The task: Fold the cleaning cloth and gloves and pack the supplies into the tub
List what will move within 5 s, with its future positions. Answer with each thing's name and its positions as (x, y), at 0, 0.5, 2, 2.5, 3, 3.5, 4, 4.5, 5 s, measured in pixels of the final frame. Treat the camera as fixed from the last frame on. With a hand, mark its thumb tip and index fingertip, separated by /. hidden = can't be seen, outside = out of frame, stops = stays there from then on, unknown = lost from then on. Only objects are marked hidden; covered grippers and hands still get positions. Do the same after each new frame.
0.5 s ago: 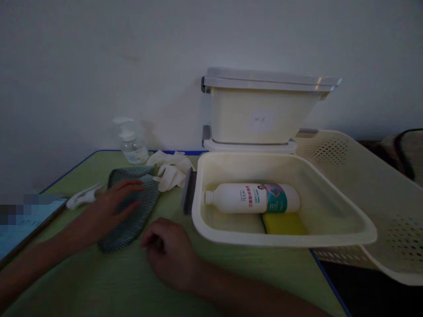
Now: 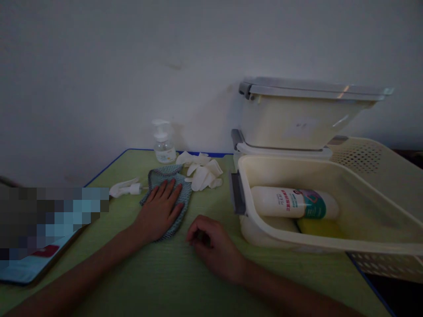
grey-blue mesh cleaning cloth: (167, 198) (167, 198) (167, 198) (167, 198) (167, 198) (167, 198) (167, 198) (167, 198) (161, 190)
white rubber gloves: (202, 170) (202, 170) (186, 160) (174, 191) (151, 250) (149, 248) (149, 260) (156, 211) (181, 190)
left hand: (178, 202)/(178, 185) (183, 197)/(183, 181) (186, 156)/(191, 154) unknown
right hand: (196, 245)/(187, 244) (194, 235)/(188, 235) (194, 238)/(186, 238) (193, 238)/(187, 238) (191, 235)/(186, 235) (183, 237)/(185, 212) (174, 251)/(179, 209) (191, 208)/(179, 190) (204, 198)/(195, 181)

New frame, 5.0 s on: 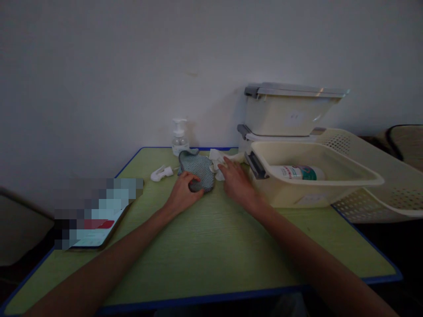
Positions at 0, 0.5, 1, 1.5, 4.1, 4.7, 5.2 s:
grey-blue mesh cleaning cloth: (197, 171) (193, 171) (198, 154) (217, 138) (202, 248) (204, 225) (204, 223)
left hand: (202, 189)/(200, 181) (181, 178)/(185, 170) (196, 174)/(197, 171) (186, 161)/(171, 134) (139, 242)/(143, 253) (169, 197)/(169, 200) (171, 194)/(170, 199)
right hand: (228, 178)/(218, 166) (207, 172)/(202, 171) (218, 123)/(219, 124) (247, 87)/(263, 80) (274, 247)/(267, 256) (241, 200)/(237, 200) (245, 201)/(235, 203)

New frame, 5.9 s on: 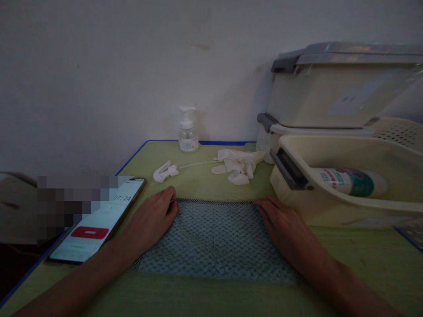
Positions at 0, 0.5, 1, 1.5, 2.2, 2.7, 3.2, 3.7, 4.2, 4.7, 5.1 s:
grey-blue mesh cleaning cloth: (213, 240) (215, 239) (214, 225) (214, 225) (214, 225) (214, 225) (214, 225) (216, 219) (227, 207) (221, 204) (217, 207)
left hand: (174, 200)/(174, 205) (173, 200)/(179, 197) (184, 202)/(191, 198) (213, 245)/(218, 212) (204, 237)/(203, 200) (203, 233)/(202, 197) (203, 234)/(202, 198) (204, 231)/(196, 197) (234, 216)/(219, 187) (205, 229)/(201, 197) (203, 235)/(199, 200)
right hand: (269, 210)/(253, 210) (272, 212)/(256, 205) (264, 215)/(242, 200) (223, 242)/(223, 208) (223, 233)/(227, 200) (224, 249)/(222, 209) (301, 252)/(270, 244) (273, 236)/(257, 212) (246, 194)/(238, 168) (208, 248)/(198, 217) (203, 266)/(192, 231)

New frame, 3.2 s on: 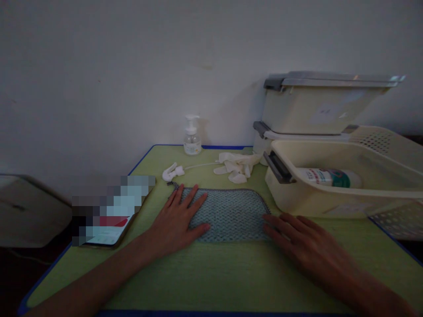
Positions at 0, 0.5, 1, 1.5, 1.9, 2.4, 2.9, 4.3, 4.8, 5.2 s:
grey-blue mesh cleaning cloth: (218, 216) (219, 211) (228, 201) (222, 200) (219, 203) stops
left hand: (207, 224)/(206, 194) (209, 222)/(201, 194) (234, 208)/(220, 185) (209, 220)/(205, 194) (208, 225)/(203, 196) (206, 235)/(194, 192) (204, 231)/(194, 193) (204, 244)/(195, 192) (196, 238)/(194, 193) (203, 194)/(206, 188)
right hand: (287, 232)/(264, 229) (265, 218)/(253, 202) (244, 187)/(237, 167) (213, 233)/(204, 209) (209, 248)/(199, 220) (209, 249)/(199, 233) (210, 250)/(198, 235) (208, 243)/(205, 242) (210, 243)/(205, 241) (211, 247)/(205, 241)

